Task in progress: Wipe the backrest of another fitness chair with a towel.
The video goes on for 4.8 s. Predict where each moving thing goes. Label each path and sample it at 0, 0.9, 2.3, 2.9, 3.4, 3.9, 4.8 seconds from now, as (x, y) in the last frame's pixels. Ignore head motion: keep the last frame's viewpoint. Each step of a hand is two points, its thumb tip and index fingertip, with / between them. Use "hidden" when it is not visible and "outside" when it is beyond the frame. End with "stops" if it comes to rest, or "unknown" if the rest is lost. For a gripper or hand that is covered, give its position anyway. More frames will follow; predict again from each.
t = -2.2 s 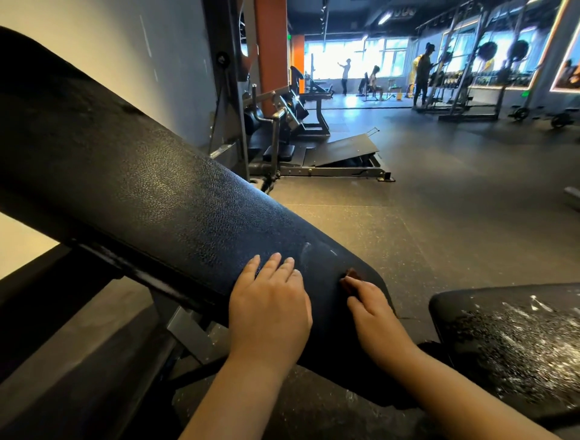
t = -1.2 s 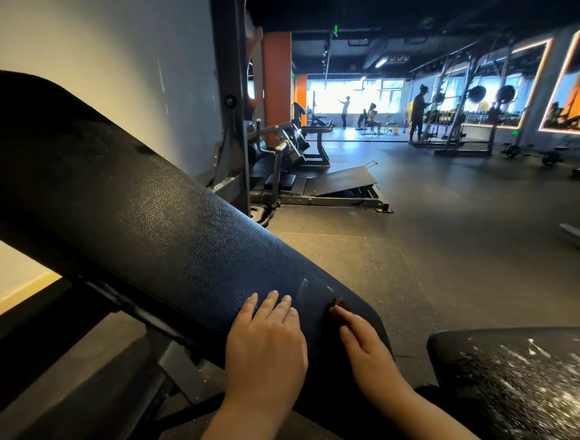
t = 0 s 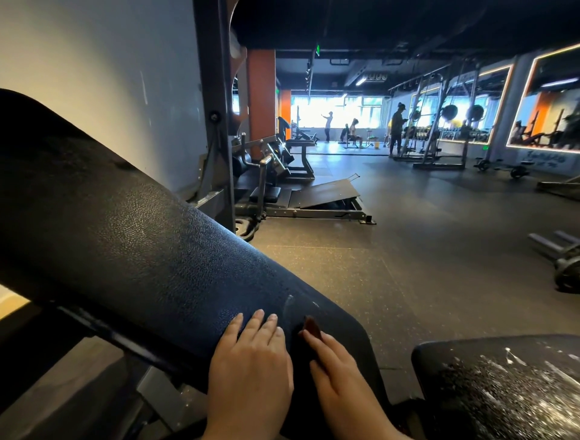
small dark red towel: (311, 327) (326, 327) (308, 332) (296, 311) (300, 310) (340, 327) (319, 320)
left hand: (279, 351)/(272, 344) (282, 352)/(275, 345) (282, 352)/(274, 347) (282, 351)/(274, 336) (307, 344)/(289, 324) (336, 356)/(339, 314) (323, 359)/(311, 334)
right hand: (308, 360)/(298, 325) (325, 343)/(324, 317) (309, 351)/(301, 329) (298, 335)/(294, 309) (307, 327)/(292, 304) (324, 346)/(329, 357) (322, 327)/(322, 312)

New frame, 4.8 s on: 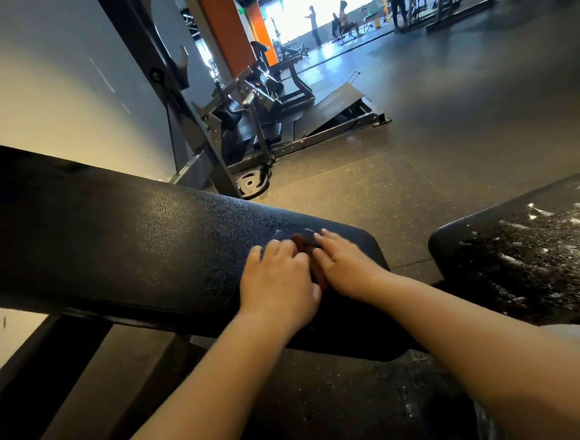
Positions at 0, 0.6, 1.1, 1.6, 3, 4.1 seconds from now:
small dark red towel: (302, 245) (248, 232) (255, 225) (269, 226) (298, 229) (303, 224)
left hand: (312, 279)/(301, 260) (253, 250)/(243, 226) (269, 244)/(252, 217) (277, 242)/(266, 215) (301, 248)/(305, 216) (295, 226)/(305, 217)
right hand: (314, 249)/(315, 235) (311, 259)/(317, 237) (314, 259)/(317, 236) (314, 257)/(318, 233) (315, 254)/(319, 230) (315, 253)/(332, 233)

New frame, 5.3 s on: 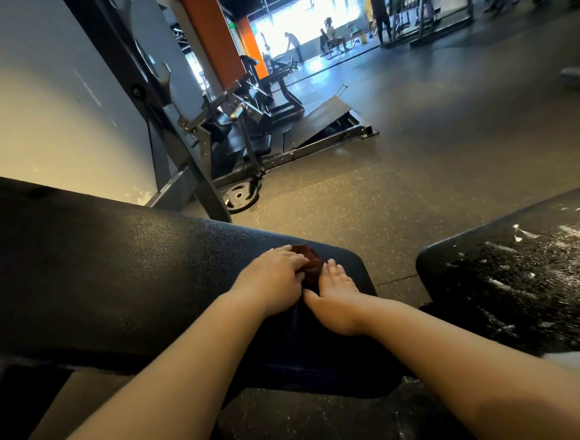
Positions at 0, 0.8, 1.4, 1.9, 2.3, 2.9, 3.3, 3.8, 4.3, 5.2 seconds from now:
small dark red towel: (306, 261) (320, 262) (269, 271) (229, 292) (238, 301) (184, 286) (236, 300) (226, 304) (233, 309) (281, 283)
left hand: (304, 269)/(312, 255) (320, 273)/(321, 247) (256, 287)/(265, 255) (209, 311)/(223, 268) (223, 320)/(238, 283) (167, 308)/(177, 267) (215, 326)/(230, 279) (206, 342)/(218, 304) (214, 355)/(225, 315) (283, 305)/(282, 269)
right hand: (303, 287)/(325, 261) (320, 281)/(336, 259) (285, 291)/(299, 259) (282, 294)/(292, 261) (277, 299)/(286, 264) (256, 309)/(260, 269) (262, 309)/(261, 270) (260, 313)/(260, 273) (294, 295)/(303, 267) (327, 295)/(339, 271)

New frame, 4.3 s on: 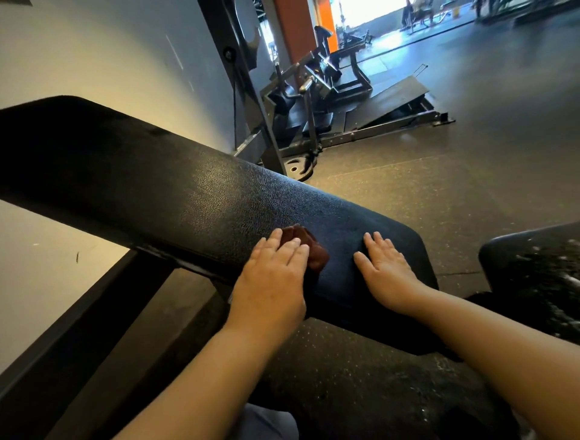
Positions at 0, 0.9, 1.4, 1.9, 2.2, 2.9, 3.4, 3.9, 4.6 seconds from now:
small dark red towel: (306, 248) (347, 238) (377, 240) (391, 237) (373, 217) (391, 216) (420, 237) (432, 256) (388, 254)
left hand: (290, 278)/(296, 253) (347, 256)/(349, 226) (372, 254)/(376, 235) (389, 250)/(388, 233) (376, 235)/(374, 216) (391, 229)/(395, 213) (412, 245)/(428, 237) (419, 272)/(447, 267) (376, 264)/(385, 248)
right hand: (355, 252)/(365, 231) (384, 260)/(398, 242) (393, 255)/(398, 238) (394, 262)/(394, 241) (394, 256)/(404, 238) (405, 261)/(410, 238) (418, 273)/(421, 249) (443, 269)/(441, 259) (439, 275)/(419, 269)

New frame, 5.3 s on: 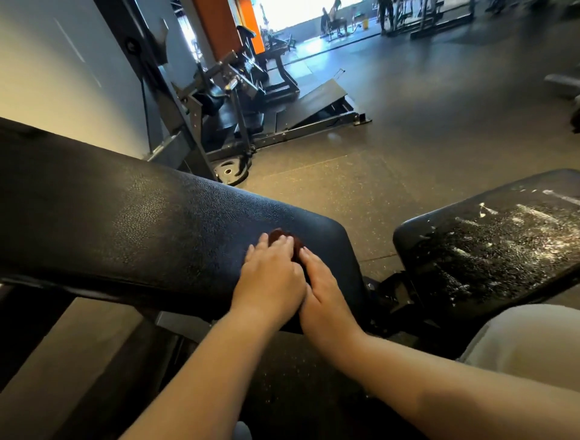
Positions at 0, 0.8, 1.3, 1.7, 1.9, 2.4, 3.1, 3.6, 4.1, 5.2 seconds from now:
small dark red towel: (286, 242) (260, 247) (241, 250) (229, 237) (262, 225) (240, 212) (154, 220) (145, 224) (147, 223) (90, 208)
left hand: (286, 258)/(286, 227) (195, 260)/(208, 247) (194, 266)/(211, 257) (187, 266)/(207, 247) (152, 263)/(172, 244) (138, 256)/(158, 241) (109, 251)/(135, 239) (107, 260)/(127, 243) (63, 257)/(98, 234) (23, 249)/(47, 226)
right hand: (293, 275)/(294, 244) (260, 260)/(262, 243) (249, 269)/(241, 244) (233, 255)/(228, 230) (264, 237)/(262, 220) (242, 225)/(240, 206) (168, 239)/(153, 219) (157, 246)/(148, 225) (157, 238)/(148, 216) (94, 222)/(87, 201)

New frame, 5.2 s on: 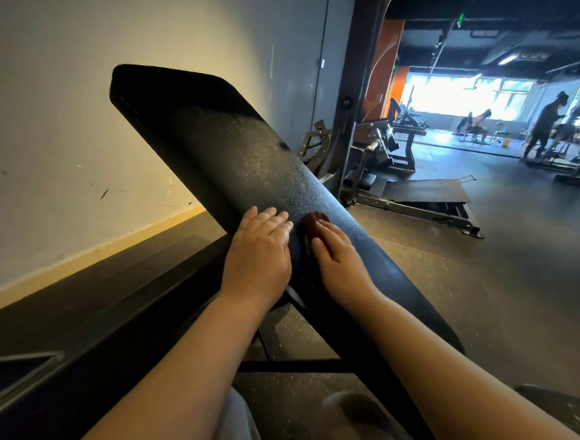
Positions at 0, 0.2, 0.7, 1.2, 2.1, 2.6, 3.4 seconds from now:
small dark red towel: (314, 227) (321, 245) (355, 241) (360, 233) (303, 205) (245, 179) (176, 132)
left hand: (280, 239)/(286, 225) (280, 239)/(287, 226) (278, 244)/(285, 228) (289, 241)/(292, 230) (254, 213)/(259, 185) (227, 192)/(227, 162) (173, 154)/(164, 126)
right hand: (314, 240)/(311, 220) (329, 260)/(322, 239) (358, 251)/(354, 240) (353, 236)/(351, 236) (300, 220)/(299, 196) (246, 205)/(239, 173) (180, 157)/(167, 126)

